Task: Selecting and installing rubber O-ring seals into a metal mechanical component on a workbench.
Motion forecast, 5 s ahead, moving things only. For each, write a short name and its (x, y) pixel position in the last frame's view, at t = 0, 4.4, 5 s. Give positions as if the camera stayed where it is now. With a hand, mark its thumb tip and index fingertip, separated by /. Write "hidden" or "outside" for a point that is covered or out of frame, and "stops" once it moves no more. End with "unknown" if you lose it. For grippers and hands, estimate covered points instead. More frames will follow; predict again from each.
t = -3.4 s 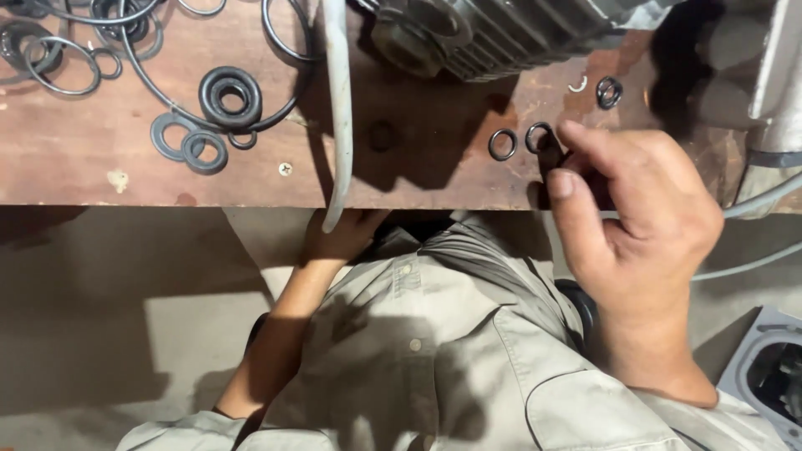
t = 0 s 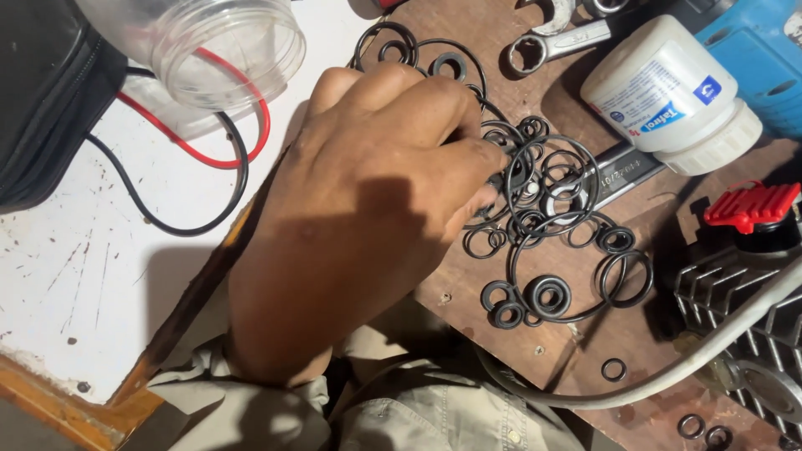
left hand: (480, 197)/(480, 168) (382, 76)/(382, 46) (369, 73)/(397, 79)

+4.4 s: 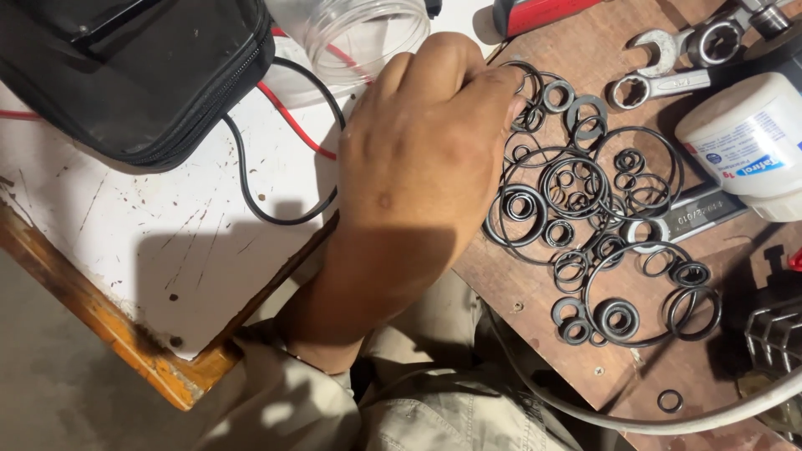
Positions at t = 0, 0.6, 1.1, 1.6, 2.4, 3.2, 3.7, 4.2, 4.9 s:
small black rubber O-ring: hidden hidden (616, 147) outside outside outside outside outside outside
left hand: (503, 99)/(511, 73) (488, 95)/(513, 103) (589, 150)/(574, 166) outside outside outside outside outside outside

